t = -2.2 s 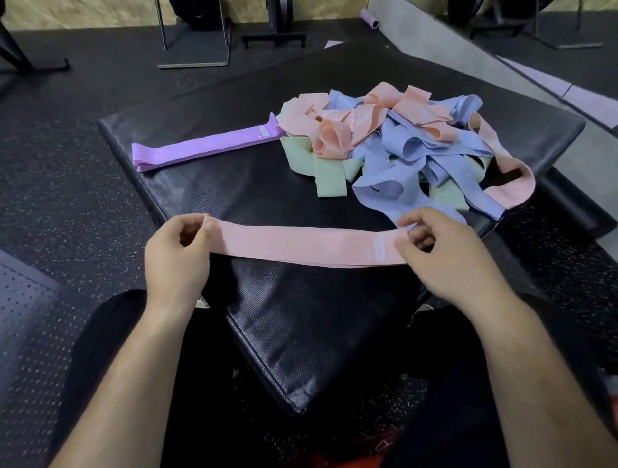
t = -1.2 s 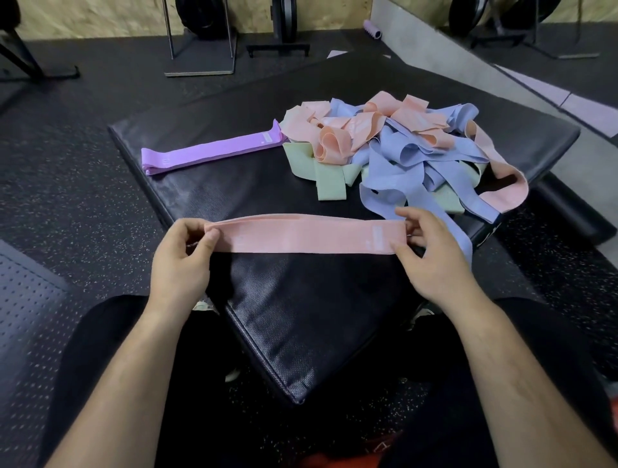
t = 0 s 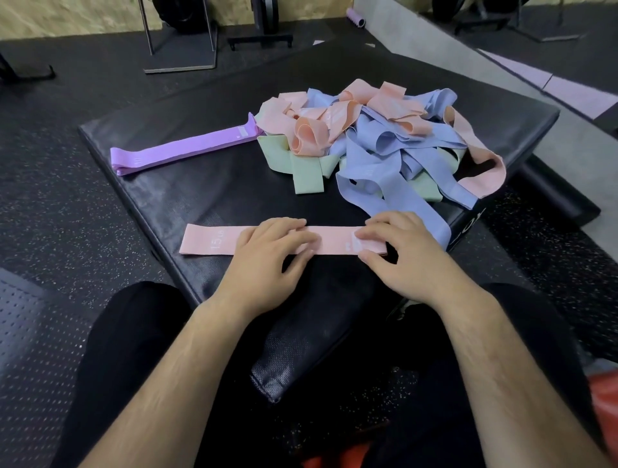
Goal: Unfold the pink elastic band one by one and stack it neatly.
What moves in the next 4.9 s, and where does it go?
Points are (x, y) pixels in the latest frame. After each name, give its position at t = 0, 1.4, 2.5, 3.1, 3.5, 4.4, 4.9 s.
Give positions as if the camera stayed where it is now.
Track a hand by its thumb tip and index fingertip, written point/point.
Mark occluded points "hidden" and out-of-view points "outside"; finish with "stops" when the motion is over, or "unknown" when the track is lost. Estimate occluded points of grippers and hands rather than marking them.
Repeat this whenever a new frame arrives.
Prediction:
pink elastic band: (481, 154) (515, 137) (304, 268) (292, 229) (284, 223) (289, 239) (287, 239)
left hand: (307, 250)/(315, 238) (488, 180)/(498, 168) (249, 234)/(246, 239) (191, 215)/(192, 220) (182, 209)/(182, 207) (302, 254)/(301, 230) (320, 244)/(319, 223)
right hand: (362, 253)/(356, 234) (507, 181)/(505, 156) (331, 286)/(341, 273) (390, 223)/(391, 220) (388, 209)/(380, 207) (370, 256)/(364, 236) (360, 242)/(354, 226)

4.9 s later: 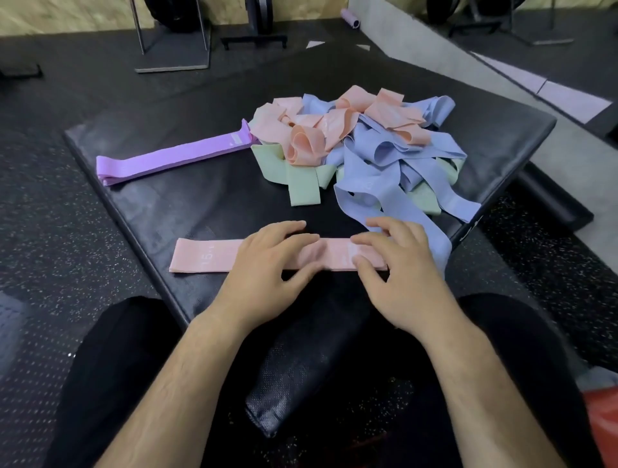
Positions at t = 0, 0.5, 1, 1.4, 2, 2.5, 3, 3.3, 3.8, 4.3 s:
pink elastic band: (300, 142) (300, 142) (299, 131) (292, 165) (309, 242) (298, 268) (292, 285) (285, 275) (291, 263) (287, 228)
left hand: (317, 261)/(316, 238) (289, 191)/(288, 164) (279, 174)/(279, 152) (277, 178)/(250, 125) (296, 263)/(282, 239) (300, 319)/(273, 254) (281, 285)/(273, 253) (272, 271)/(268, 270) (224, 248)/(221, 250) (175, 221)/(178, 225)
right hand: (359, 259)/(353, 241) (309, 170)/(294, 156) (303, 151)/(297, 137) (315, 161)/(299, 135) (322, 259)/(325, 217) (331, 276)/(319, 253) (284, 295)/(271, 258) (283, 286)/(281, 273) (309, 282)/(317, 261) (390, 221)/(386, 206)

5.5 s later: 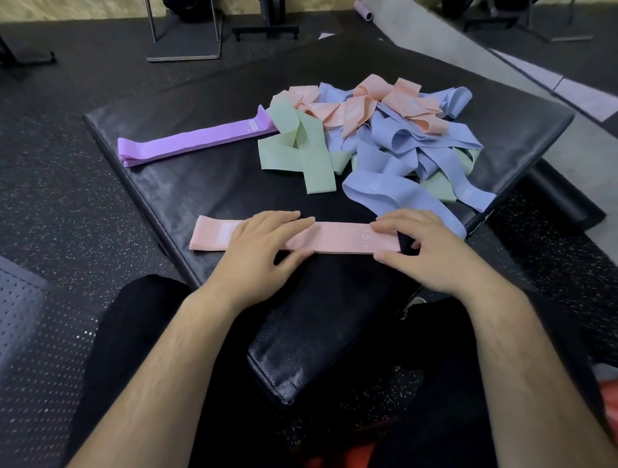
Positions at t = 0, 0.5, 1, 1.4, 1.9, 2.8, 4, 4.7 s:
pink elastic band: (301, 236) (307, 236) (369, 218) stops
pink elastic band: (417, 112) (417, 112) (417, 112) (417, 112) (417, 112) (424, 126) (397, 150) (337, 211)
left hand: (309, 248)/(311, 220) (323, 255)/(326, 235) (397, 182)/(399, 156) (435, 145)/(447, 128) (421, 152)/(420, 152) (423, 120)/(442, 104) (371, 158)/(343, 159) (258, 218)/(268, 210)
right hand: (377, 255)/(369, 226) (372, 253)/(369, 227) (414, 175)/(412, 156) (438, 163)/(447, 138) (458, 164)/(455, 143) (449, 167)/(452, 139) (380, 202)/(370, 172) (276, 215)/(268, 209)

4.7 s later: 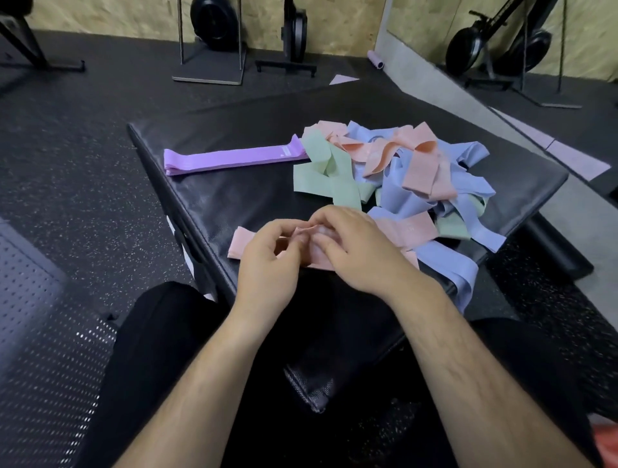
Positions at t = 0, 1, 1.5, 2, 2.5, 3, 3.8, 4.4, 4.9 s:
pink elastic band: (372, 236) (335, 224) (325, 256) (320, 258) (312, 257) (264, 250) stops
pink elastic band: (421, 166) (421, 166) (421, 166) (421, 166) (421, 166) (421, 166) (419, 168) (441, 232) (368, 249)
left hand: (302, 235)/(313, 229) (255, 212)/(255, 204) (241, 222)/(243, 204) (249, 233)/(256, 222) (361, 270)/(361, 255) (389, 258)/(392, 240) (433, 210)/(427, 201) (382, 250)/(382, 240) (338, 233)/(336, 238)
right hand: (317, 234)/(310, 228) (420, 226)/(418, 212) (417, 261)/(423, 239) (407, 263)/(405, 258) (405, 280)/(401, 259) (415, 244)/(411, 230) (439, 221)/(431, 211) (388, 254)/(380, 245) (372, 251)/(366, 241)

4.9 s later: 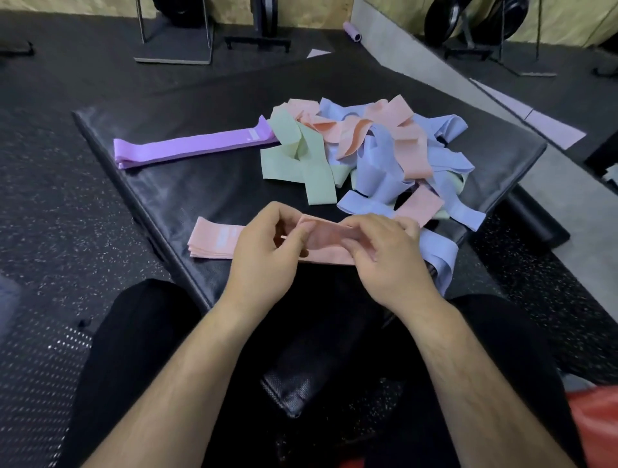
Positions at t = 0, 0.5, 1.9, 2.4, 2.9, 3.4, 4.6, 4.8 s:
pink elastic band: (343, 236) (317, 207) (295, 246) stops
pink elastic band: (352, 133) (352, 133) (352, 133) (352, 133) (352, 133) (352, 133) (387, 131) (393, 128)
pink elastic band: (409, 145) (409, 145) (409, 145) (409, 145) (409, 145) (423, 151) (433, 173) (429, 164)
left hand: (307, 223)/(305, 229) (216, 190)/(215, 194) (324, 259)/(330, 242) (373, 238)/(375, 217) (420, 198)/(426, 182) (428, 216)/(442, 213) (426, 175)/(429, 181) (429, 145)/(433, 150)
right hand: (346, 240)/(339, 229) (414, 217)/(415, 204) (380, 267)/(374, 239) (400, 223)/(395, 206) (438, 198)/(431, 184) (451, 180)/(451, 172) (448, 206)/(449, 178) (430, 162)/(430, 140)

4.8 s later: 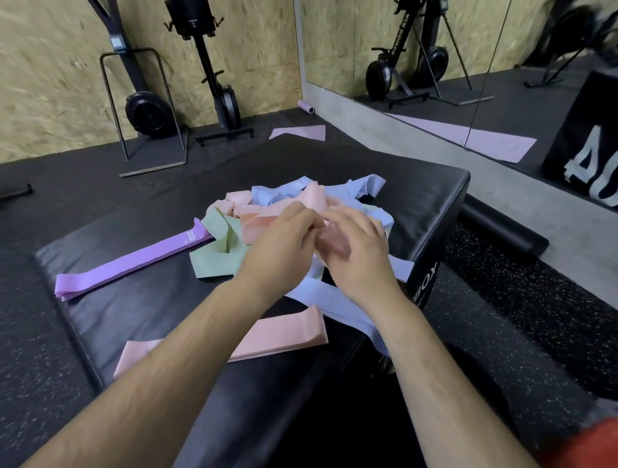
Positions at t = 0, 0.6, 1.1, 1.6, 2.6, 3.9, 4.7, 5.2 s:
pink elastic band: (304, 205) (268, 145) (219, 178) (215, 189) (242, 305) (238, 336) (236, 337) (243, 339)
pink elastic band: (331, 234) (279, 166) (246, 267) stops
left hand: (312, 226)/(320, 228) (224, 15)/(223, 30) (154, 98)/(183, 83) (137, 137)/(146, 123) (112, 335)/(115, 325) (233, 358)/(237, 331) (233, 357)/(238, 334) (241, 358)/(245, 334)
right hand: (318, 240)/(316, 220) (242, 57)/(233, 41) (248, 160)/(220, 124) (157, 159)/(168, 158) (306, 294)/(305, 279) (300, 348)/(291, 319) (304, 328)/(314, 326) (316, 321)/(313, 301)

